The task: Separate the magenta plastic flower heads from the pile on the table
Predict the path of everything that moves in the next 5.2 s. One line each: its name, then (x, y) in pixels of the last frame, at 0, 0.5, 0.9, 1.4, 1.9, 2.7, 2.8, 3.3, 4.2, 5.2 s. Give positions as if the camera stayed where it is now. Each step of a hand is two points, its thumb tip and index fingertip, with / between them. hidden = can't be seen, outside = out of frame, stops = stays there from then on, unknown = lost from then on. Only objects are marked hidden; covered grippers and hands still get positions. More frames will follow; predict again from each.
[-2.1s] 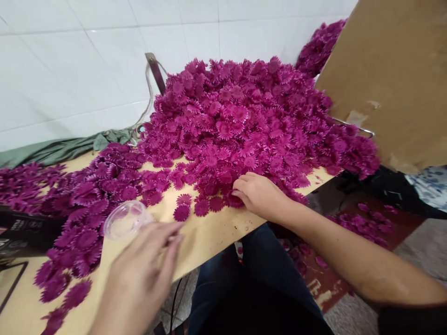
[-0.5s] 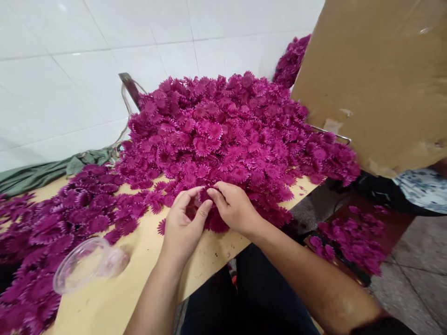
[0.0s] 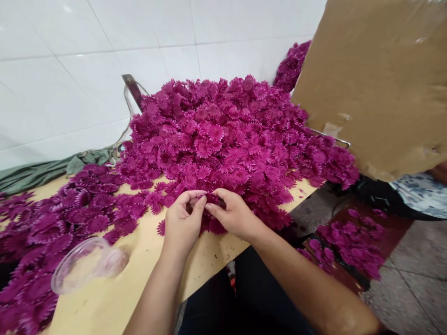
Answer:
small stack of magenta flower heads: (212, 200) (216, 201) (235, 207) (230, 195) (236, 205) (213, 192) (211, 193) (205, 194) (215, 196) (213, 196)
left hand: (208, 197)/(203, 195) (213, 201)/(215, 198) (189, 185)/(189, 179) unknown
right hand: (205, 205)/(206, 205) (215, 193)/(222, 206) (226, 210)/(225, 207) (224, 191)/(234, 207) (225, 203)/(231, 206) (209, 195)/(206, 187) (208, 196)/(205, 192) (201, 198)/(198, 196) (213, 196)/(217, 199) (212, 199)/(202, 190)

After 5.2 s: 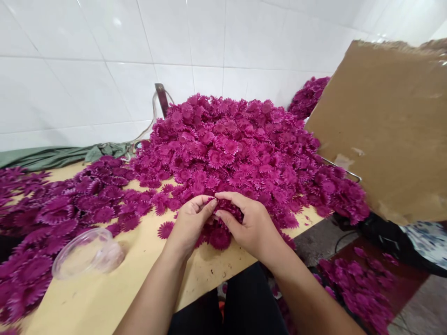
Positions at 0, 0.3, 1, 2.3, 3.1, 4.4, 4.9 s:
small stack of magenta flower heads: (221, 207) (219, 209) (231, 205) (214, 205) hidden hidden hidden
small stack of magenta flower heads: hidden hidden hidden hidden (258, 187) (251, 195) (254, 198)
left hand: (222, 201)/(217, 206) (222, 209)/(216, 210) (221, 203)/(215, 214) (212, 205)/(205, 198) (210, 198)/(204, 192) (244, 194)/(243, 196) (248, 200)/(250, 186)
right hand: (220, 211)/(211, 199) (219, 210)/(212, 203) (226, 202)/(223, 205) (217, 209)/(207, 199) (250, 186)/(246, 183) (249, 199)/(247, 189) (255, 196)/(256, 199)

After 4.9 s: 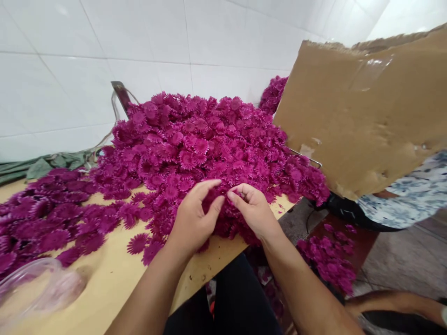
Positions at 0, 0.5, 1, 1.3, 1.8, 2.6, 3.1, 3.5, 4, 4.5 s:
small stack of magenta flower heads: (226, 195) (231, 202) (231, 198) (237, 199) (232, 205) (227, 200) (226, 197) (225, 200) (234, 197) (224, 198)
left hand: (220, 199)/(222, 185) (209, 185)/(207, 187) (226, 196)/(226, 193) (205, 188)/(203, 173) (209, 185)/(209, 183) (215, 188)/(211, 188) (225, 200)/(226, 186) (215, 187)/(214, 190) (198, 185)/(196, 169) (221, 191)/(221, 189)
right hand: (226, 194)/(229, 197) (226, 205)/(225, 201) (228, 192)/(233, 204) (227, 202)/(228, 204) (223, 205)/(222, 206) (220, 204)/(220, 205) (227, 191)/(234, 207) (219, 204)/(222, 208) (229, 197)/(227, 196) (223, 200)/(224, 205)

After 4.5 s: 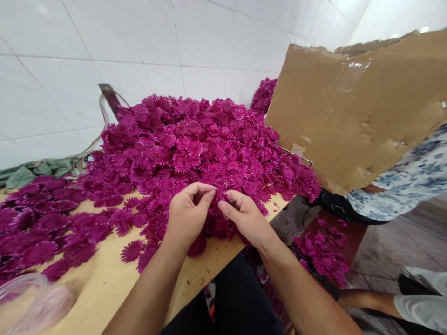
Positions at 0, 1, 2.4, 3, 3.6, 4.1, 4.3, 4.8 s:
small stack of magenta flower heads: (219, 199) (223, 208) (224, 204) (230, 204) (216, 216) (218, 202) (216, 205) (217, 211)
left hand: (215, 192)/(215, 190) (187, 181)/(188, 183) (225, 210)/(227, 202) (189, 190)/(188, 176) (186, 184)/(186, 187) (214, 203)/(214, 192) (220, 207)/(221, 200) (170, 179)/(169, 171)
right hand: (217, 201)/(219, 207) (217, 210)/(221, 212) (224, 195)/(231, 212) (222, 208)/(224, 207) (214, 212)/(224, 223) (217, 200)/(222, 209) (215, 197)/(225, 212) (212, 211)/(217, 212)

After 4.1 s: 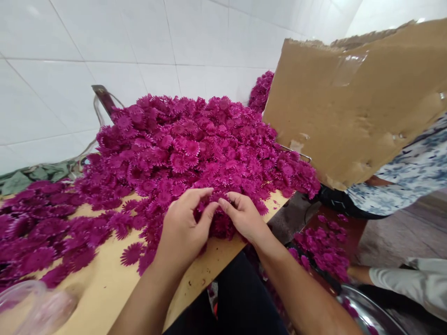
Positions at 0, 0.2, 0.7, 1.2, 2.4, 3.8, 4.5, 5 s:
pile of magenta plastic flower heads: (193, 155) (193, 155) (193, 155) (193, 155) (193, 155) (193, 155) (185, 167) (194, 171)
small stack of magenta flower heads: (217, 202) (215, 205) (216, 211) (213, 205) (210, 206) (202, 206) hidden hidden
left hand: (212, 203)/(213, 192) (219, 207)/(220, 200) (167, 180)/(166, 172) (214, 206)/(216, 200) (215, 209)/(217, 199) (199, 206)/(204, 205) (171, 267)/(178, 261) (195, 248)/(202, 245)
right hand: (216, 200)/(221, 209) (213, 197)/(224, 212) (211, 212)/(216, 212) (209, 200)/(219, 212) (211, 197)/(220, 213) (201, 203)/(211, 216) (193, 184)/(172, 134) (218, 176)/(201, 163)

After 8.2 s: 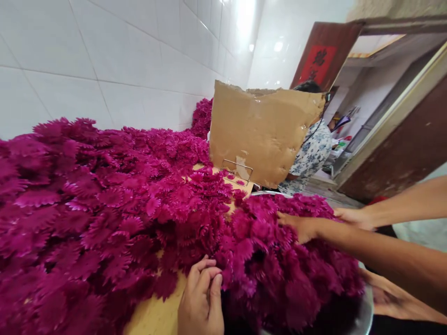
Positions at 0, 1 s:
pile of magenta plastic flower heads: (168, 214) (151, 210)
left hand: (215, 277)/(222, 277) (207, 277)/(213, 277)
right hand: (293, 261)/(268, 227) (200, 218)/(178, 195)

